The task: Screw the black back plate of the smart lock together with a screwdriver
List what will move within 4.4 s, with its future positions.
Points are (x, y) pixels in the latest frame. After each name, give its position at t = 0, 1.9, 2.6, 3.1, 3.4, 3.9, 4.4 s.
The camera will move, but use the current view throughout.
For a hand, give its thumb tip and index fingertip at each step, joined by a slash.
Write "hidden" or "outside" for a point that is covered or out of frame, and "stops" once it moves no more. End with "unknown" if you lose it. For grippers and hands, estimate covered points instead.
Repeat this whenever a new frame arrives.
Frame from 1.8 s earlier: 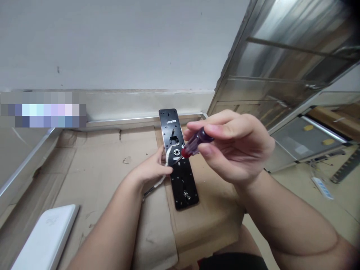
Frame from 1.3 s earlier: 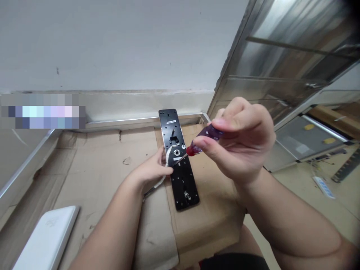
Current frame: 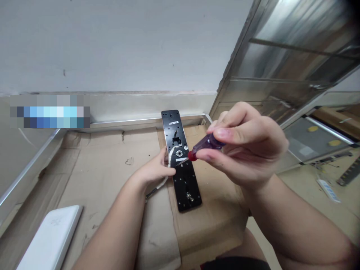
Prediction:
black smart lock panel with cable: (181, 157) (186, 168) (191, 178) (193, 185) (195, 187) (196, 190) (195, 191)
purple and red screwdriver: (194, 154) (200, 155) (201, 140) (190, 151) (186, 153) (184, 157) (190, 146)
left hand: (179, 173)/(177, 147) (183, 183)/(181, 162) (184, 166)/(183, 158) (190, 166)/(184, 151) (192, 170)/(186, 154) (186, 177)/(185, 162) (149, 159)/(150, 155)
right hand: (201, 155)/(221, 147) (208, 152)/(231, 121) (200, 118)/(201, 108) (185, 131)/(185, 120) (181, 137)/(181, 125) (179, 141)/(177, 130) (189, 126)/(191, 115)

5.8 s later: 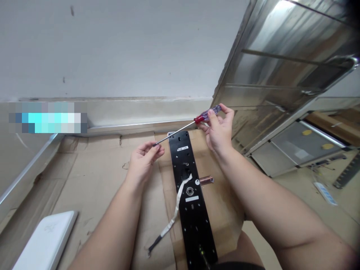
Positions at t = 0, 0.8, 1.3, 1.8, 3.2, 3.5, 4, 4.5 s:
purple and red screwdriver: (197, 121) (200, 119) (199, 120) (200, 117) (211, 114) (207, 115) (181, 98) (185, 98)
small black screw: (154, 146) (156, 142) (156, 143) (161, 146) (170, 135) (169, 136) (168, 135) (171, 134)
left hand: (161, 147)/(157, 144) (158, 145)/(155, 143) (159, 146)/(155, 143) (163, 149)/(160, 145) (187, 165)/(184, 150) stops
right hand: (210, 110)/(219, 108) (214, 109)/(225, 106) (213, 109)/(224, 107) (204, 115)/(225, 94) (212, 120)/(278, 78) (208, 122)/(259, 76) (181, 96)/(195, 29) (178, 90)/(204, 33)

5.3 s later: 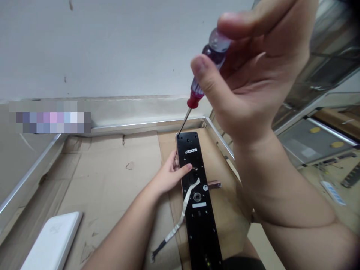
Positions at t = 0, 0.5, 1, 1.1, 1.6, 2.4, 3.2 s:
right hand: (207, 63)/(225, 19) (202, 71)/(210, 22) (219, 51)/(222, 29) (208, 56)/(221, 33) (219, 55)/(223, 27) (217, 61)/(219, 32) (209, 72)/(211, 25)

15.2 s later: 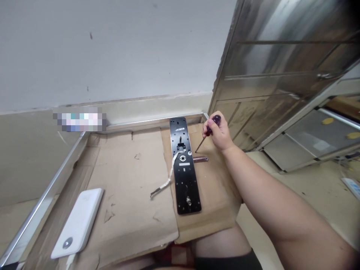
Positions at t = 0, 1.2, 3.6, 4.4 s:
purple and red screwdriver: (206, 134) (183, 148) (189, 160) (177, 154)
right hand: (208, 120)/(211, 122) (195, 126)/(191, 139) (220, 138)/(205, 166) (200, 155)/(186, 148)

